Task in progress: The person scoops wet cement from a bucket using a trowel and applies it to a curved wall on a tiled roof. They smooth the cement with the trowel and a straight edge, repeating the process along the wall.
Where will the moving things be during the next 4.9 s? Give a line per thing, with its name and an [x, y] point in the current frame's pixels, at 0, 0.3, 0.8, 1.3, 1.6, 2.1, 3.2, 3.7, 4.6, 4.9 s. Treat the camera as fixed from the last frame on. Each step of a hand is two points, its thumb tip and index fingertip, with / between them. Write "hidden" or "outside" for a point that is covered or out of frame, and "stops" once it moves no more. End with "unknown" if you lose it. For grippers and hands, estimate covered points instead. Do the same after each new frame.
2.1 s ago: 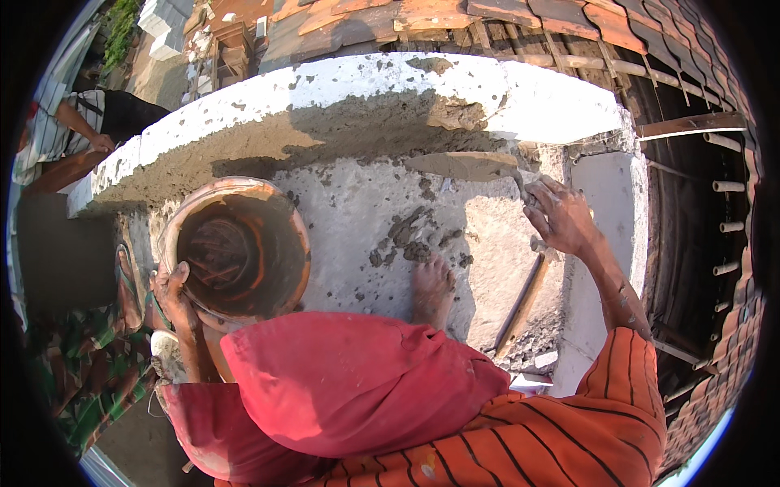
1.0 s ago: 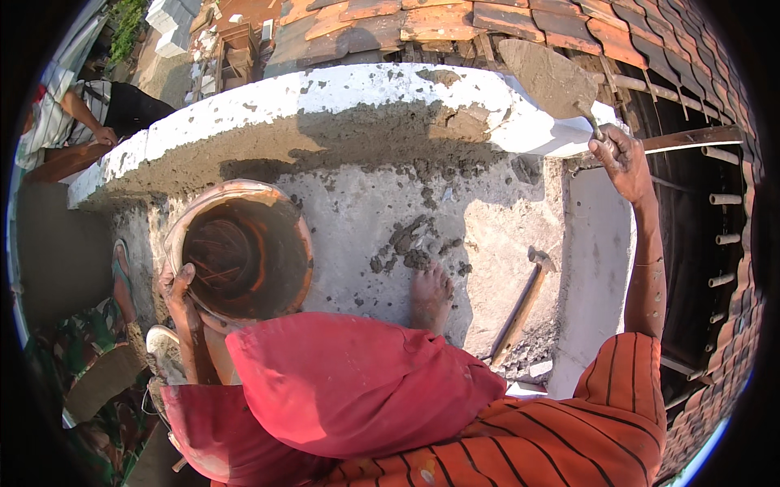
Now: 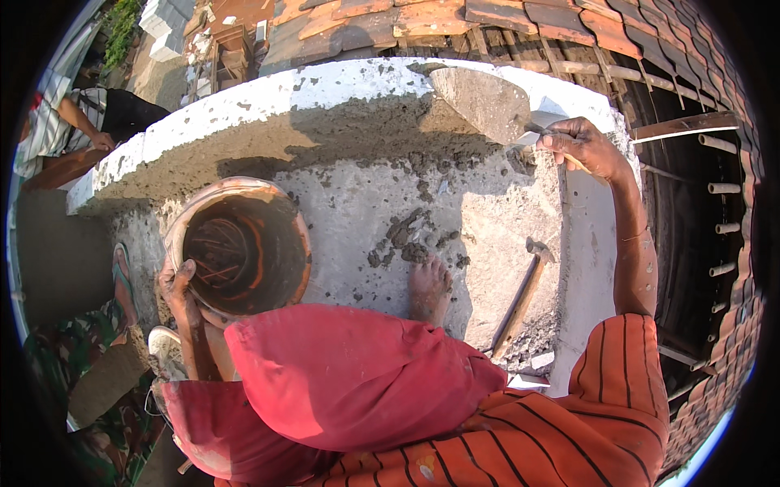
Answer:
steel trowel with wooden handle: [518, 124] [549, 124] [494, 184] [381, 292] [449, 253] [529, 172] [495, 199] [347, 191] [136, 322] [163, 349]
nearly empty cement-smeared orange bucket: [238, 250] [240, 252] [241, 253] [237, 251] [239, 248] [240, 250] [218, 258] [200, 272] [182, 271] [197, 267]
left hand: [188, 264]/[187, 238] [192, 266]/[191, 240] [192, 263]/[192, 243] [184, 270]/[178, 250] [180, 267]/[178, 252] [186, 263]/[185, 242] [173, 261]/[171, 240] [179, 276]/[165, 251] [184, 295]/[166, 280] [189, 300]/[175, 288]
right hand: [542, 141]/[547, 150] [570, 144]/[569, 156] [509, 217]/[518, 198] [397, 280]/[406, 291] [464, 244]/[462, 265] [531, 203]/[540, 190] [514, 216]/[517, 208] [367, 236]/[371, 228] [134, 322]/[148, 311] [160, 341]/[160, 326]

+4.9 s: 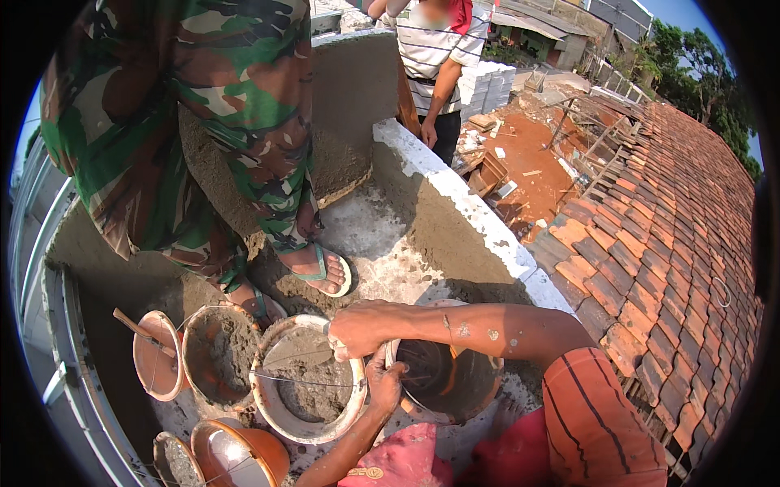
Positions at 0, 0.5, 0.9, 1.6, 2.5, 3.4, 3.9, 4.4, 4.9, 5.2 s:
steel trowel with wooden handle: [327, 353] [520, 191] [653, 260] hidden [273, 388] [322, 321] [382, 307] [331, 363] [323, 355] [292, 339]
nearly empty cement-smeared orange bucket: [445, 371] [429, 322] [566, 212] hidden hidden hidden hidden hidden hidden hidden
cement bucket with whitish crusted rim: [308, 377] [308, 377] [308, 377] [308, 377] [308, 377] [305, 382] [268, 461] outside outside outside
left hand: [398, 368]/[397, 344] [411, 314]/[412, 260] [578, 130]/[562, 114] [458, 396]/[457, 361] outside [294, 328]/[292, 302] [207, 452]/[213, 438] unknown
right hand: [340, 352]/[349, 340] [569, 224]/[565, 221] [652, 267]/[642, 274] [575, 230]/[561, 227] [294, 405]/[306, 390] [337, 349]/[326, 325] [399, 335]/[387, 306] [346, 394]/[345, 375] [332, 379]/[336, 366] [287, 352]/[293, 348]

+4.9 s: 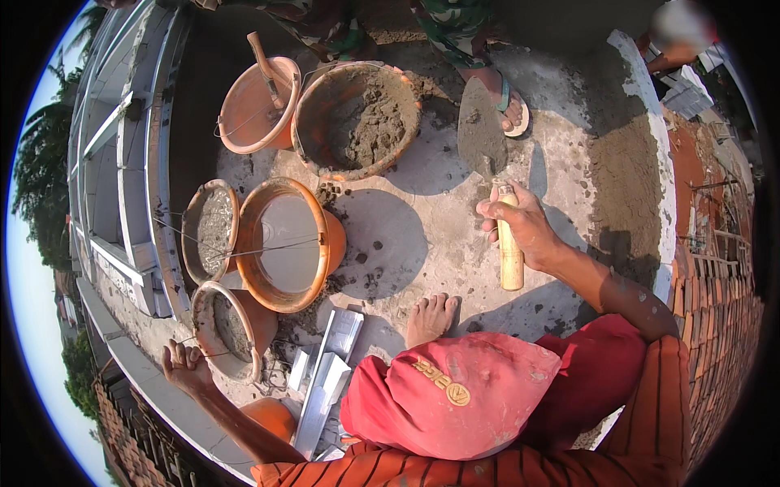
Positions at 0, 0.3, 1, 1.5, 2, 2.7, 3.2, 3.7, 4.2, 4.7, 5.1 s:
steel trowel with wooden handle: [494, 177] [454, 143] [512, 173] [564, 239] [564, 239] [556, 234] [548, 234] [560, 238] [590, 201] [528, 199] [547, 240]
cement bucket with whitish crusted rim: [234, 331] [224, 318] stops
orange bucket of wet cement: [357, 121] [357, 121] [432, 159] [479, 203] [482, 201] [478, 205] [478, 205] [478, 205] [471, 204] [489, 197] [514, 214]
left hand: [156, 348]/[164, 341] [193, 336]/[179, 329] [240, 212]/[245, 215] [221, 296]/[228, 299] [230, 261]/[226, 251] [413, 195]/[437, 200] [267, 234]/[272, 240] [412, 210]/[424, 191] [404, 179]/[413, 168] [461, 159]/[457, 142] [499, 175]/[507, 150]
right hand: [488, 206]/[494, 196] [443, 151]/[445, 153] [504, 190]/[502, 187] [564, 250]/[549, 241] [564, 246]/[549, 238] [551, 250]/[545, 243] [540, 250]/[538, 244] [554, 249]/[552, 246] [580, 225]/[586, 215] [530, 221]/[536, 218] [559, 259]/[557, 254]

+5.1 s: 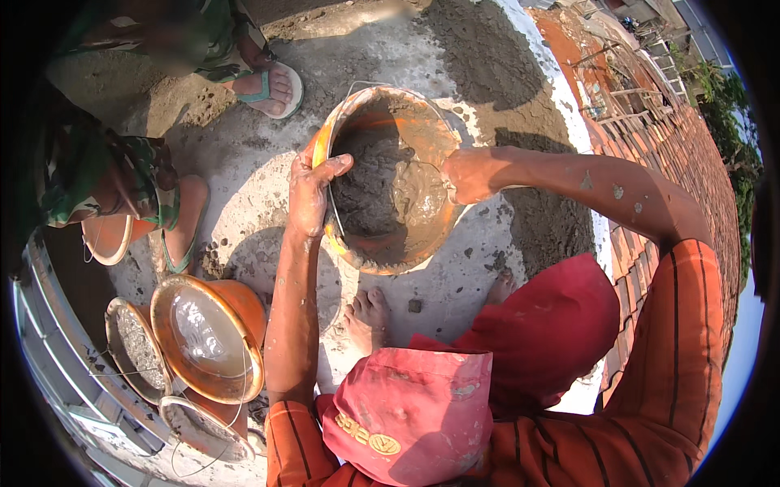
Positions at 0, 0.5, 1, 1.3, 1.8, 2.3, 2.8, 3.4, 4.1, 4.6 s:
steel trowel with wooden handle: [436, 185] [380, 174] [446, 149] [409, 192] [424, 164] [413, 121] [414, 187] [410, 167] [439, 164] [445, 107]
orange bucket of wet cement: [388, 179] [360, 182] [384, 162] [377, 160] [379, 167] [371, 162] [373, 158] [370, 160] stops
left hand: [343, 156]/[342, 123] [307, 174]/[300, 141] [332, 122]/[340, 105] [324, 119]/[331, 104] [321, 126]/[320, 115] [310, 120]/[322, 108] [320, 109]/[330, 99] [312, 117]/[320, 107] [297, 121]/[310, 112] [312, 116]/[321, 106]
right hand: [459, 198]/[454, 193] [404, 154]/[396, 173] [463, 166]/[467, 154] [426, 201]/[437, 189] [442, 170]/[450, 157] [438, 134]/[445, 128] [436, 197]/[442, 184] [427, 184]/[434, 177] [456, 170]/[479, 176] [467, 131]/[471, 116]

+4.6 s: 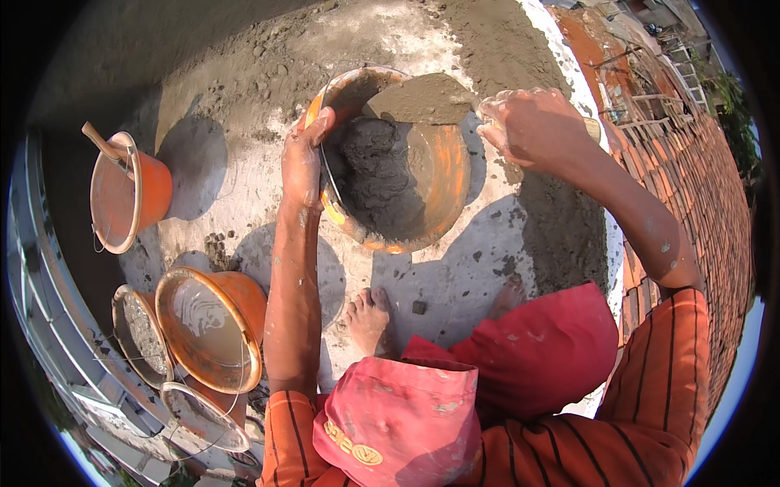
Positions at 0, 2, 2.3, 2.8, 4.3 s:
steel trowel with wooden handle: [469, 107] [377, 123] [434, 69] [400, 106] [383, 72]
orange bucket of wet cement: [388, 159] [315, 131] [340, 105] [336, 92] [339, 115]
left hand: [329, 107]/[340, 97] [250, 146]/[249, 114] [275, 80]/[277, 69] [295, 57]/[302, 43] [258, 87]/[268, 79]
right hand: [490, 135]/[497, 119] [414, 148]/[406, 138] [450, 80]/[456, 82] [421, 121]/[438, 118] [424, 75]/[425, 78]

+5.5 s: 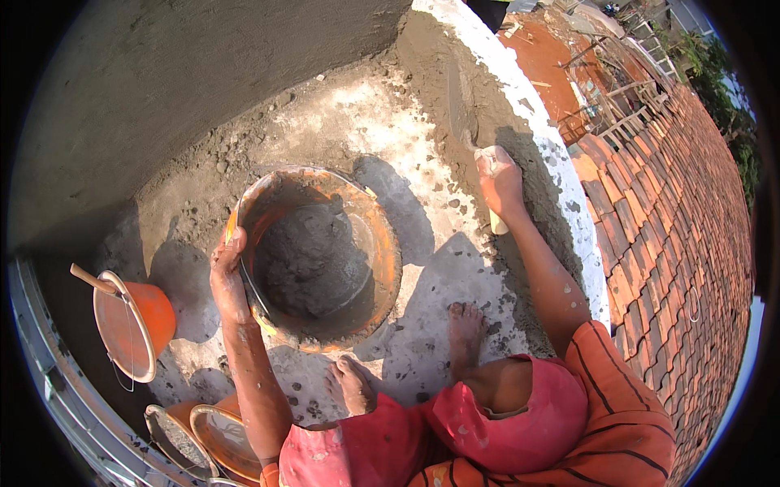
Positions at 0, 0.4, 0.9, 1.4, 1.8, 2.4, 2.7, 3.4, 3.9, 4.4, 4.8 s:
steel trowel with wooden handle: [470, 144] [509, 188] [360, 204] [415, 173] [375, 244] [388, 229] [370, 197] [463, 146] [450, 70] [416, 86] [399, 93]
left hand: [236, 230]/[248, 209] [248, 223]/[259, 199] [243, 232]/[250, 212] [255, 215]/[267, 193] [267, 215]/[276, 191] [245, 224]/[255, 199] [237, 229]/[249, 207] [231, 235]/[242, 215] [244, 224]/[254, 205] [249, 223]/[256, 203] [249, 225]/[261, 195]
right hand: [481, 156]/[487, 155] [515, 205]/[520, 205] [414, 181]/[405, 173] [449, 166]/[466, 157] [397, 247]/[408, 238] [413, 235]/[422, 227] [399, 215]/[408, 201] [470, 151]/[469, 162] [441, 87]/[439, 95] [426, 98]/[425, 105] [409, 98]/[410, 108]

